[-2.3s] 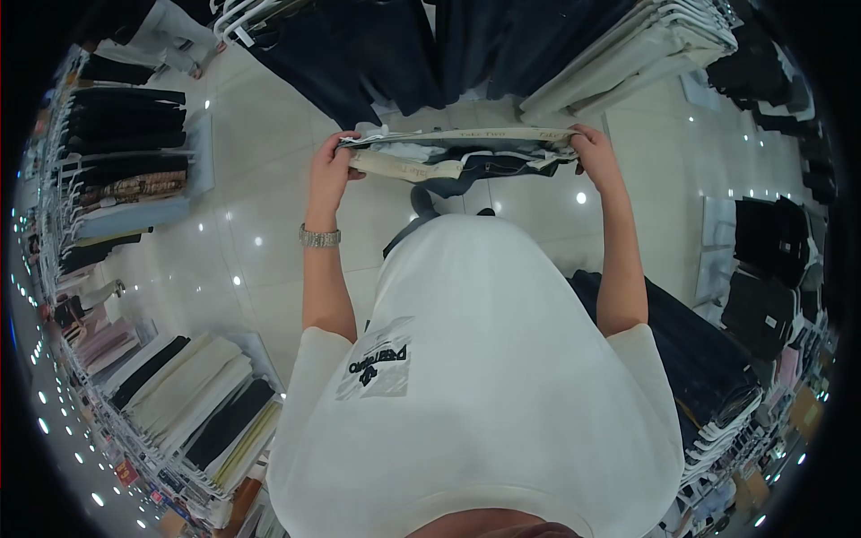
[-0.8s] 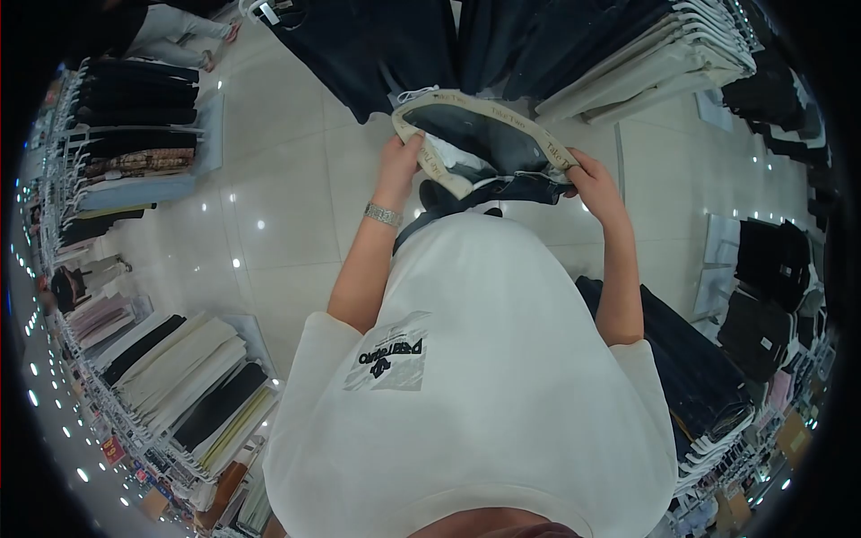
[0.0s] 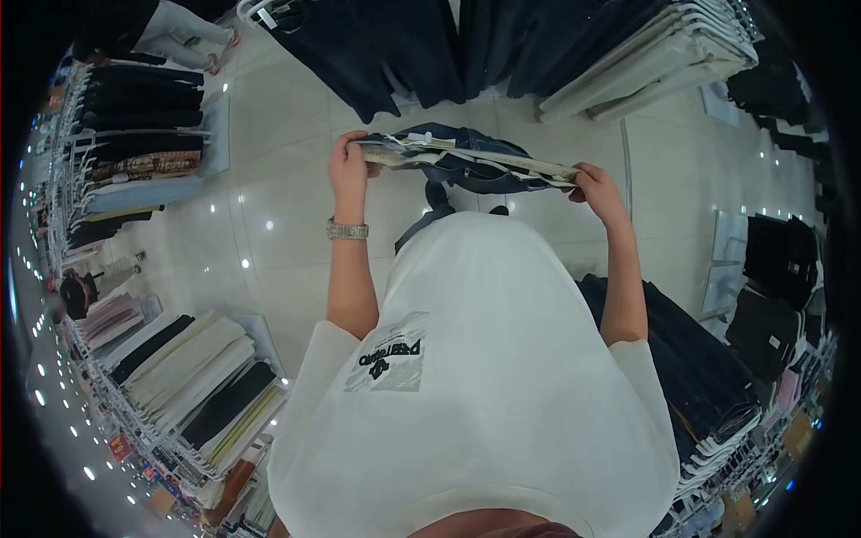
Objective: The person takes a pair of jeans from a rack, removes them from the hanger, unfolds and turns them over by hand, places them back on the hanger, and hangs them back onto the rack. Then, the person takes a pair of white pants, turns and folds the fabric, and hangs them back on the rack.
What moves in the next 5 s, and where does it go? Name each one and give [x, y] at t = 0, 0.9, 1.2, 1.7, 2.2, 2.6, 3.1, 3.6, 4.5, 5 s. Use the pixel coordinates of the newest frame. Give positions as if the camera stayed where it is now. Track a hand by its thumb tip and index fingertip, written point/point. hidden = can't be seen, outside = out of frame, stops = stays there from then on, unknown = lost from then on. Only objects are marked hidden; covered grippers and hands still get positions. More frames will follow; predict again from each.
blue jeans with cream inner waistband: [468, 161] [496, 165] [492, 160] [495, 154] [482, 148] [443, 134] [451, 138] [444, 128] [440, 133] [444, 145]
left hand: [354, 145]/[367, 136] [389, 156]/[389, 141] [388, 136]/[387, 131] [379, 119]/[395, 120] [383, 114]/[399, 116] [382, 114]/[392, 112] [374, 111]/[388, 110] [377, 104]/[391, 98] [373, 93]/[389, 89] [380, 102]/[392, 99]
right hand: [579, 175]/[566, 174] [602, 157]/[581, 149] [601, 138]/[588, 137] [604, 129]/[587, 127] [585, 123]/[563, 125] [537, 143]/[520, 114] [317, 444]/[304, 419] [517, 122]/[505, 86] [501, 110]/[489, 120] [507, 118]/[493, 129]

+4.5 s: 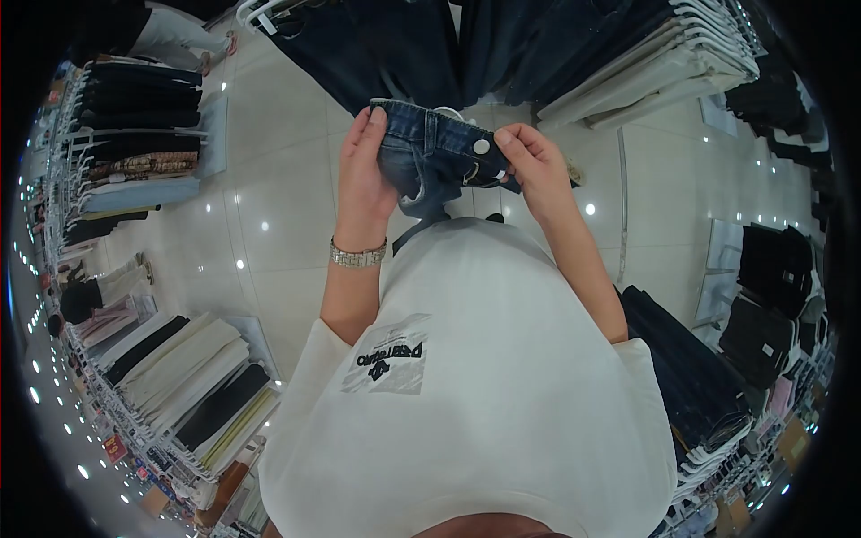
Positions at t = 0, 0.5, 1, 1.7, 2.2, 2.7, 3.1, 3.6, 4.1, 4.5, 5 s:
blue jeans with cream inner waistband: [441, 155] [445, 166] [434, 171] [433, 166] [438, 164] [442, 160] [453, 153] [478, 158] [476, 148] [449, 149] [430, 152]
left hand: [375, 112]/[390, 108] [381, 121]/[393, 118] [387, 125]/[397, 122] [384, 125]/[398, 123] [378, 127]/[395, 123] [388, 125]/[403, 121] [400, 121]/[409, 113] [449, 163]/[444, 152] [433, 139]/[455, 139] [411, 141]/[445, 136] [368, 124]/[412, 113]
right hand: [503, 133]/[490, 141] [508, 141]/[493, 151] [473, 183]/[465, 184] [447, 209]/[451, 183] [460, 183]/[475, 168] [486, 150]/[475, 150] [507, 134]/[487, 140] [530, 120]/[507, 119] [540, 112]/[521, 103] [474, 183]/[464, 139] [492, 176]/[499, 163]

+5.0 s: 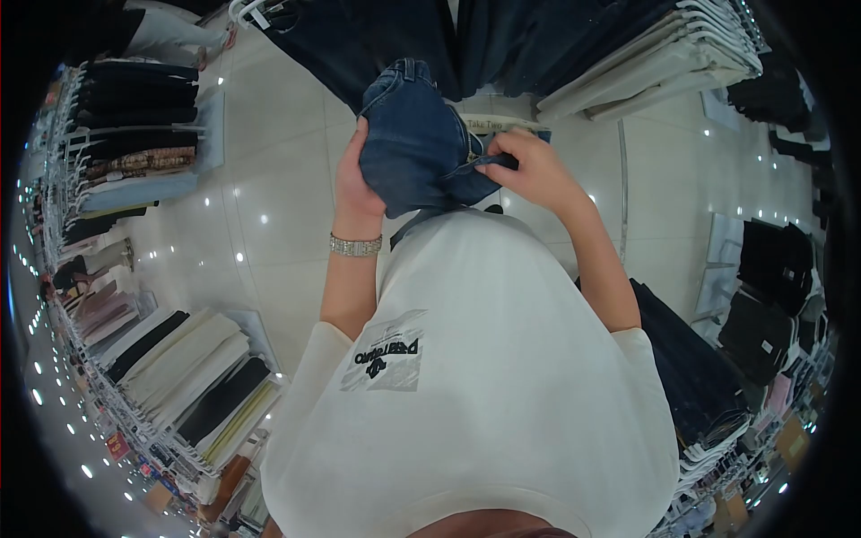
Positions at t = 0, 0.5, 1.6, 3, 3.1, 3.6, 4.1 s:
blue jeans with cream inner waistband: [424, 145] [444, 146] [427, 111] [445, 123] [443, 120] [448, 122] [437, 127]
left hand: [360, 118]/[405, 106] [397, 131]/[389, 115] [429, 120]/[432, 113] [460, 161]/[456, 153] [459, 158]/[454, 151] [465, 155]/[455, 156] [461, 157]/[444, 161]
right hand: [488, 169]/[495, 157] [486, 165]/[493, 164] [460, 198]/[462, 197] [484, 166]/[491, 166] [487, 163]/[495, 164] stops

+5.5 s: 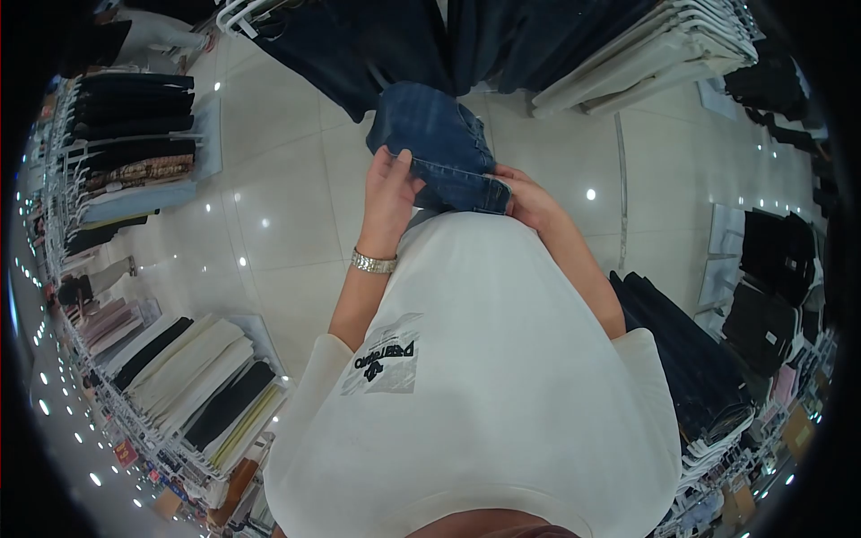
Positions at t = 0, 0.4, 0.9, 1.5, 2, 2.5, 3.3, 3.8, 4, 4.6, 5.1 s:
blue jeans with cream inner waistband: [437, 148] [445, 143] [449, 142] [438, 149] [463, 144] [510, 128] [428, 172] [382, 159] [379, 153] [336, 146] [318, 134]
left hand: [404, 151]/[408, 143] [399, 148]/[405, 136] [401, 148]/[410, 138] [393, 151]/[401, 150] [419, 156]/[427, 153] [409, 128]/[407, 99] [390, 148]/[394, 126] [295, 137]/[295, 98] [297, 142]/[309, 113] [260, 126]/[274, 103] [239, 119]/[249, 106]
right hand: [485, 177]/[474, 171] [482, 183]/[477, 170] [482, 176]/[477, 172] [478, 175]/[470, 158] [488, 129]/[485, 122] [431, 159]/[443, 151] [429, 245]/[427, 220] [444, 205]/[453, 189] [459, 186]/[463, 171] [416, 162]/[417, 120] [394, 115]/[406, 123]

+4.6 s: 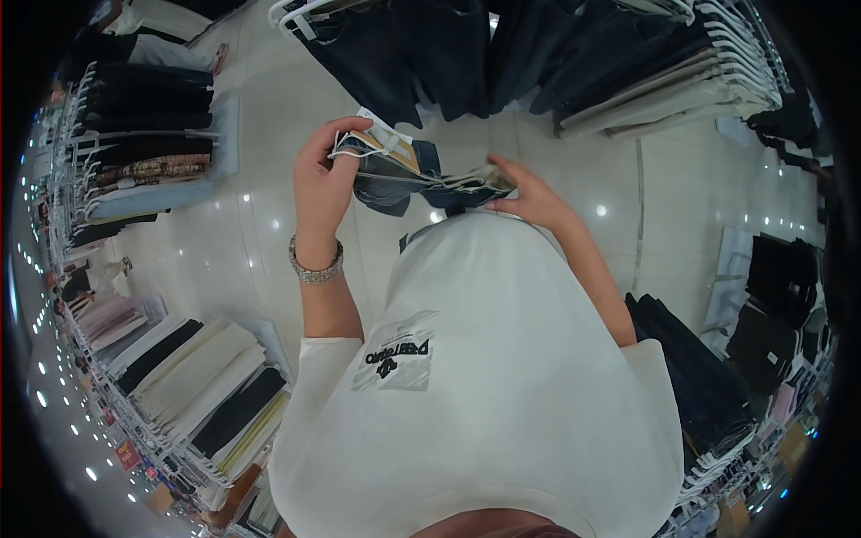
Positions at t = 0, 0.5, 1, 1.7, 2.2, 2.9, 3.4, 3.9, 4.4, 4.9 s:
blue jeans with cream inner waistband: [424, 180] [399, 162] [433, 161] [473, 128] [453, 109] [390, 97] [395, 54] [393, 48] [437, 41] [458, 37]
left hand: [350, 152]/[369, 127] [303, 133]/[314, 118] [341, 178]/[359, 165] [402, 169]/[403, 159] [380, 174]/[384, 170] [324, 124]/[326, 115] [322, 65]/[326, 62] [318, 61]/[321, 59] [425, 37]/[411, 22] [441, 40]/[431, 37]
right hand: [494, 200]/[495, 157] [482, 153]/[490, 162] [534, 144]/[545, 156] [542, 116]/[526, 111] [536, 113]/[519, 110] [485, 103]/[480, 92] [474, 33]/[475, 26] [470, 33]/[470, 21] [451, 41]/[448, 40] [475, 25]/[474, 25]

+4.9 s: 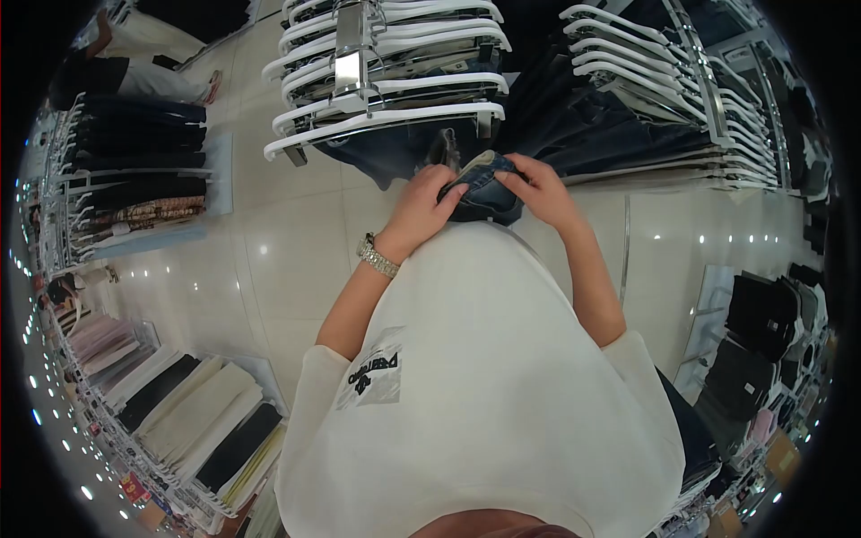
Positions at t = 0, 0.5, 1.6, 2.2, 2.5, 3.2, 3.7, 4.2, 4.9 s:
blue jeans with cream inner waistband: [482, 188] [465, 185] [463, 192] [464, 186] [467, 185] [469, 181] [463, 178] [448, 198] [440, 204]
white clip hanger: [377, 121] [377, 121] [372, 135] [376, 136] [376, 129] [374, 138] [381, 124] [386, 132] [396, 135]
left hand: [464, 191]/[453, 183] [453, 193]/[447, 189] [445, 188]/[439, 181] [445, 172]/[439, 170] [450, 170]/[440, 170] [453, 171]/[462, 153] [449, 176]/[453, 158] [434, 213]/[426, 184] [387, 214]/[384, 205]
right hand: [500, 177]/[498, 171] [490, 175]/[488, 170] [485, 130]/[489, 128] [488, 131]/[496, 130] [491, 124]/[502, 124] [489, 132]/[499, 128] [475, 169]/[469, 151] [472, 192]/[478, 190] [487, 190]/[496, 192]

